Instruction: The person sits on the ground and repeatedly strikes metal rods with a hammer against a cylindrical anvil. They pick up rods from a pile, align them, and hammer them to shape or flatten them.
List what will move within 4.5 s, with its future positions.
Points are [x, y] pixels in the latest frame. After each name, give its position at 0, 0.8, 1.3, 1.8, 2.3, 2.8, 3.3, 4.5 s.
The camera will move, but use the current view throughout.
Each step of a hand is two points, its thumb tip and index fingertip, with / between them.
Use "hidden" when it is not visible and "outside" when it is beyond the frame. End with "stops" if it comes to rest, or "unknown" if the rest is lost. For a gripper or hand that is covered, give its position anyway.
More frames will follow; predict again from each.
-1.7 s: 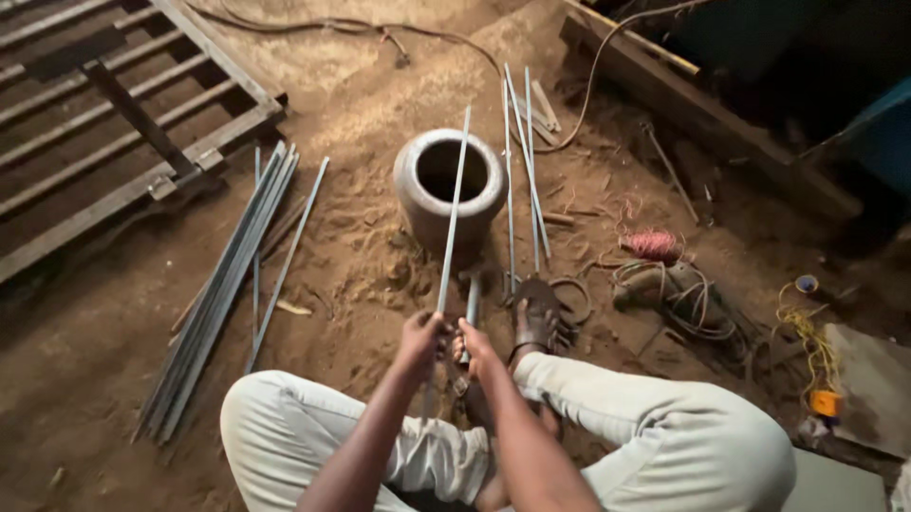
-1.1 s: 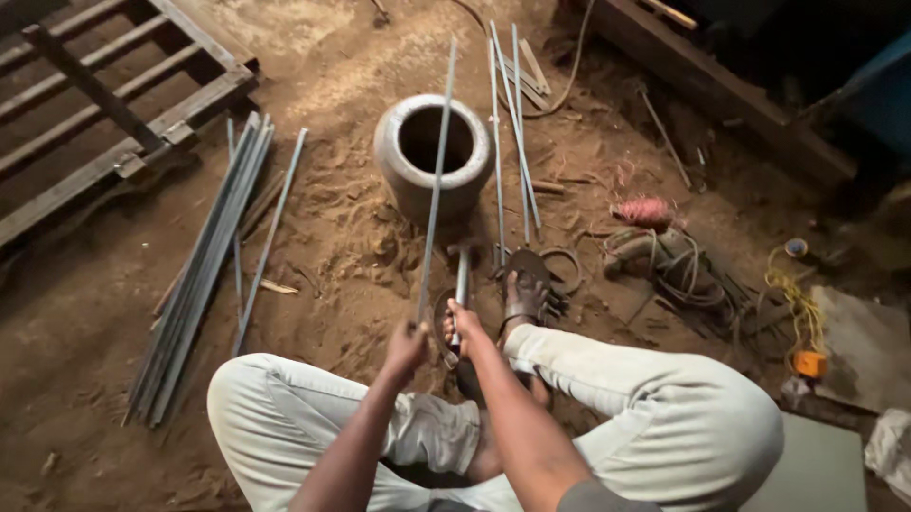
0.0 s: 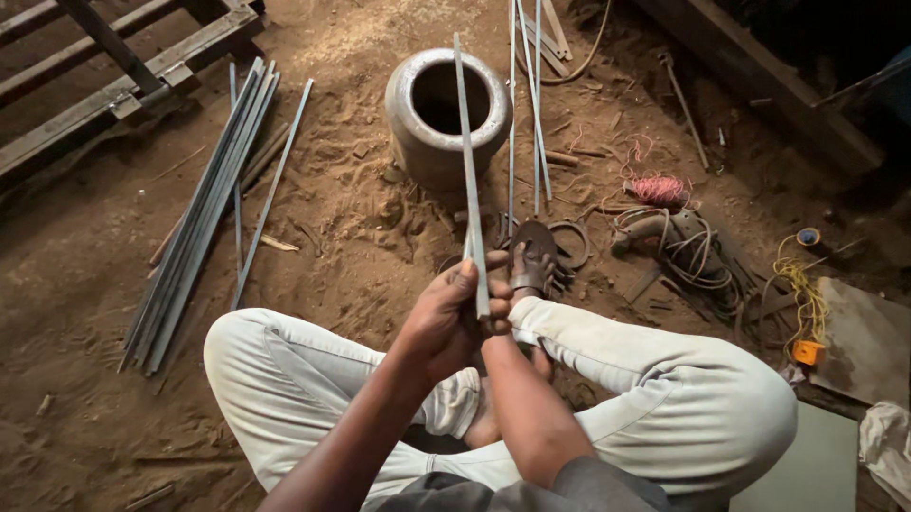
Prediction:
long gray metal rod: [468, 159] [471, 157] [473, 153] [479, 127] [469, 152] [432, 165] [429, 174] [438, 154]
metal-handled hammer: [468, 245] [468, 238] [472, 234] [492, 205] [513, 176] [533, 147] [476, 88] [482, 166]
left hand: [462, 262]/[499, 256] [476, 259]/[497, 234] [475, 253]/[497, 228] [491, 203]/[517, 191] [482, 251]/[499, 238] [411, 295]/[414, 310] [405, 296]/[402, 309] [424, 277]/[432, 299]
right hand: [493, 268]/[510, 260] [492, 269]/[498, 256] [502, 271]/[502, 248] [510, 254]/[511, 246] [494, 258]/[495, 262] [511, 181]/[507, 196] [482, 107]/[484, 130] [480, 193]/[473, 201]

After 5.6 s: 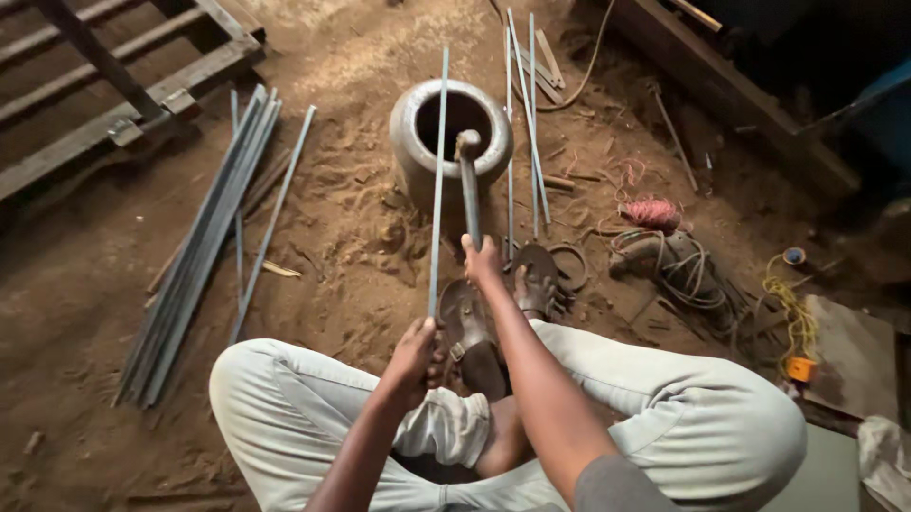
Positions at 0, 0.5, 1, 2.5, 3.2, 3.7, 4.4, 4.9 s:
long gray metal rod: [438, 188] [455, 211] [439, 177] [441, 165] [440, 158] [428, 164] [406, 186] [406, 182]
metal-handled hammer: [471, 196] [470, 199] [472, 194] [517, 161] [496, 210] [511, 146] [457, 209] [450, 200]
left hand: [428, 318]/[442, 328] [461, 300]/[480, 296] [431, 299]/[441, 296] [417, 272]/[420, 295] [420, 298]/[422, 304] [387, 297]/[380, 299] [378, 307]/[383, 303] [378, 309]/[382, 302]
right hand: [465, 234]/[473, 244] [464, 230]/[469, 240] [467, 231]/[473, 234] [497, 204]/[493, 210] [490, 223]/[485, 236] [487, 179]/[487, 182] [448, 216]/[448, 222] [438, 225]/[442, 215]

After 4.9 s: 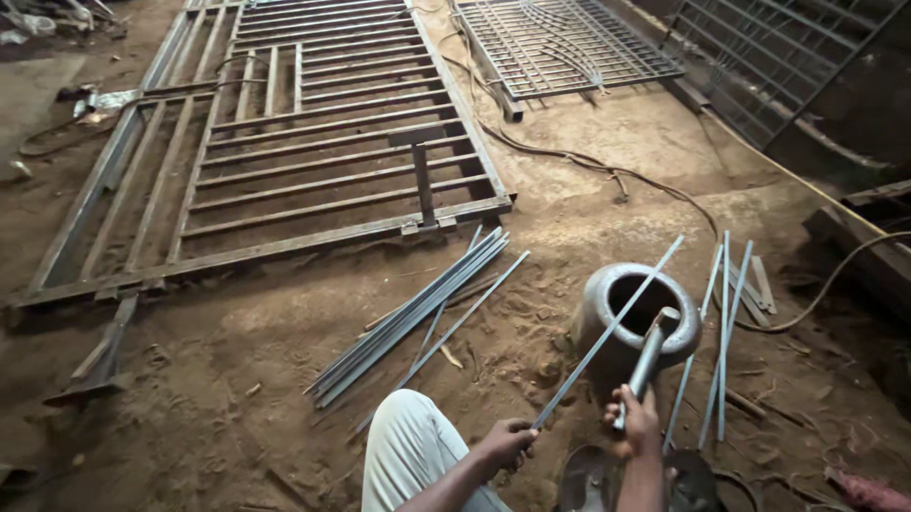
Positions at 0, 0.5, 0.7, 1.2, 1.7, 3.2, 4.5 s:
metal-handled hammer: [643, 366] [621, 366] [623, 365] [629, 362] stops
right hand: [623, 382]/[630, 376] [612, 384]/[610, 380] [625, 381]/[610, 378] [642, 393]/[618, 376] stops

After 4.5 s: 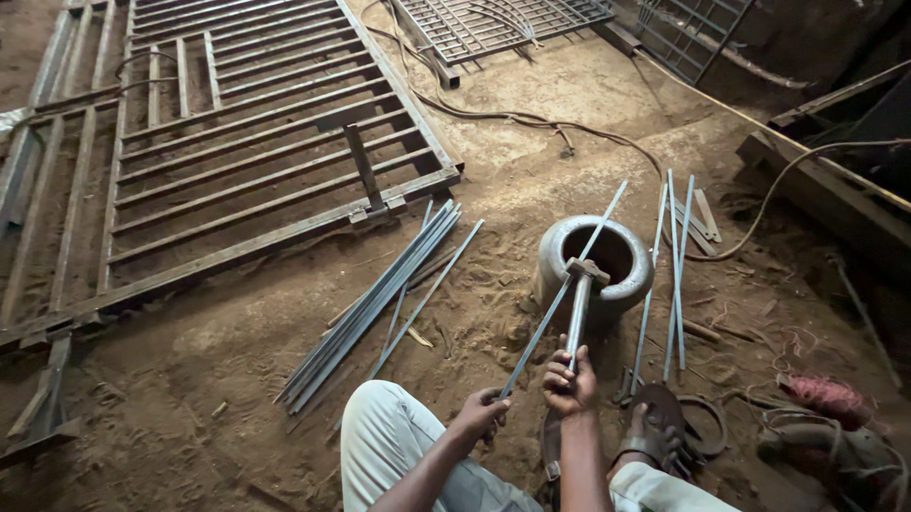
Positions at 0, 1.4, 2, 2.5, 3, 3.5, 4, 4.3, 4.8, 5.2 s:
long gray metal rod: [562, 292] [585, 289] [585, 289] [588, 295] [586, 290] [571, 297] [570, 300] [582, 287] [590, 285] [575, 282]
metal-handled hammer: [576, 316] [598, 321] [601, 322] [605, 329] [607, 319] [615, 325] [616, 324] [663, 292] [634, 261] [618, 329]
left hand: [507, 403]/[509, 397] [519, 407]/[522, 400] [523, 405]/[528, 405] [528, 406]/[533, 411] [533, 403]/[541, 407] [533, 380]/[551, 387] [535, 382]/[553, 391] [533, 392]/[535, 415] [536, 399]/[533, 414] [543, 392]/[545, 411]
right hand: [586, 344]/[562, 334] [606, 357]/[583, 345] [612, 361]/[588, 349] [616, 364]/[593, 353] [624, 357]/[594, 345] [629, 356]/[605, 349] [627, 357]/[604, 350] [628, 337]/[642, 320] [626, 290]/[633, 300] [609, 359]/[620, 365]

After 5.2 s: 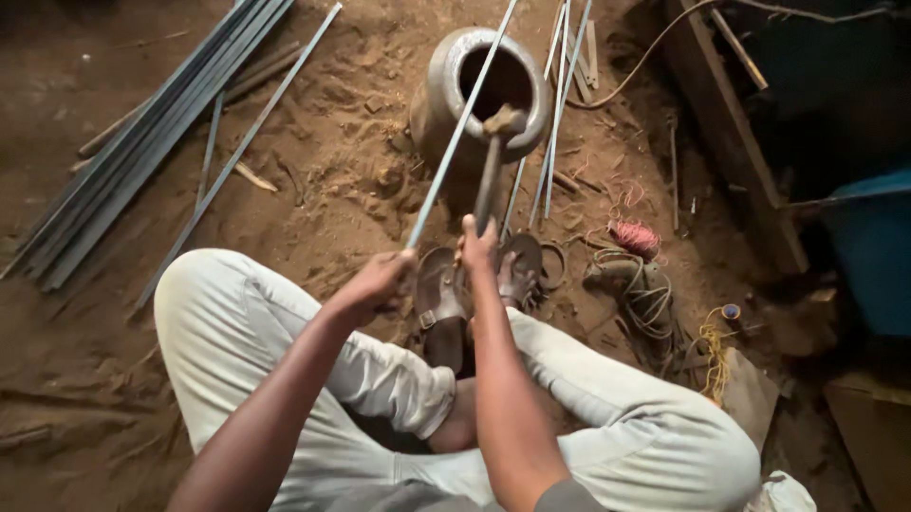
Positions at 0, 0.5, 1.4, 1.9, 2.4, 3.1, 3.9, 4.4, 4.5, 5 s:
long gray metal rod: [463, 122] [514, 140] [478, 113] [479, 130] [478, 129] [469, 118] [495, 139] [506, 162] [492, 160] [462, 164]
metal-handled hammer: [488, 179] [495, 171] [590, 129] [521, 151] [496, 187] [547, 116] [497, 186] [501, 185] [492, 190] [492, 189]
left hand: [412, 251]/[412, 270] [505, 198]/[533, 205] [416, 241]/[416, 260] [418, 242]/[418, 258] [430, 238]/[436, 262] [410, 247]/[411, 265] [463, 229]/[475, 259] [478, 237]/[501, 262] [465, 245]/[475, 272] [385, 315]/[392, 339]
right hand: [475, 210]/[482, 216] [462, 228]/[467, 230] [560, 157]/[548, 158] [498, 182]/[502, 190] [471, 215]/[475, 223] [515, 148]/[511, 155] [475, 218]/[480, 229] [471, 234]/[478, 242] [470, 225]/[479, 232] [469, 218]/[477, 222]

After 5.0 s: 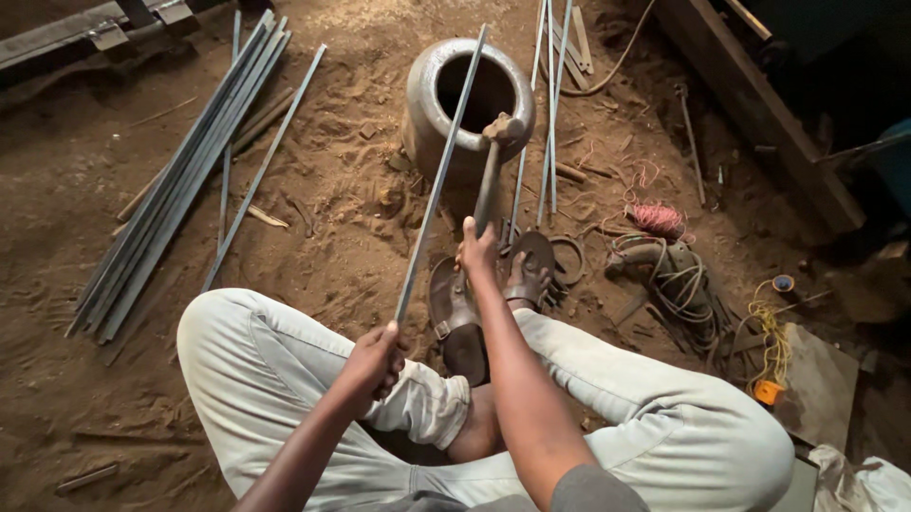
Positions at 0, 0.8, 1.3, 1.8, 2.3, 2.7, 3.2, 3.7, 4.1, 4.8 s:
long gray metal rod: [443, 168] [427, 198] [429, 169] [439, 168] [451, 175] [426, 173] [355, 156] [341, 142] stops
metal-handled hammer: [487, 186] [485, 188] [484, 186] [481, 187] [484, 186] [481, 188] [482, 189] [505, 167] [564, 35] [514, 164]
left hand: [393, 326]/[404, 350] [384, 354]/[397, 345] [403, 246]/[443, 222] [427, 249]/[453, 227] [444, 267]/[462, 243] [368, 342]/[370, 318] [221, 277]/[212, 284] [203, 247]/[189, 256] stops
right hand: [467, 219]/[480, 221] [467, 217]/[472, 222] [466, 214]/[469, 219] [465, 221]/[461, 226] [467, 221]/[467, 222] [462, 218]/[463, 228] [463, 219]/[464, 228] [499, 180]/[482, 188] [530, 66]/[533, 68] [507, 182]/[501, 193]

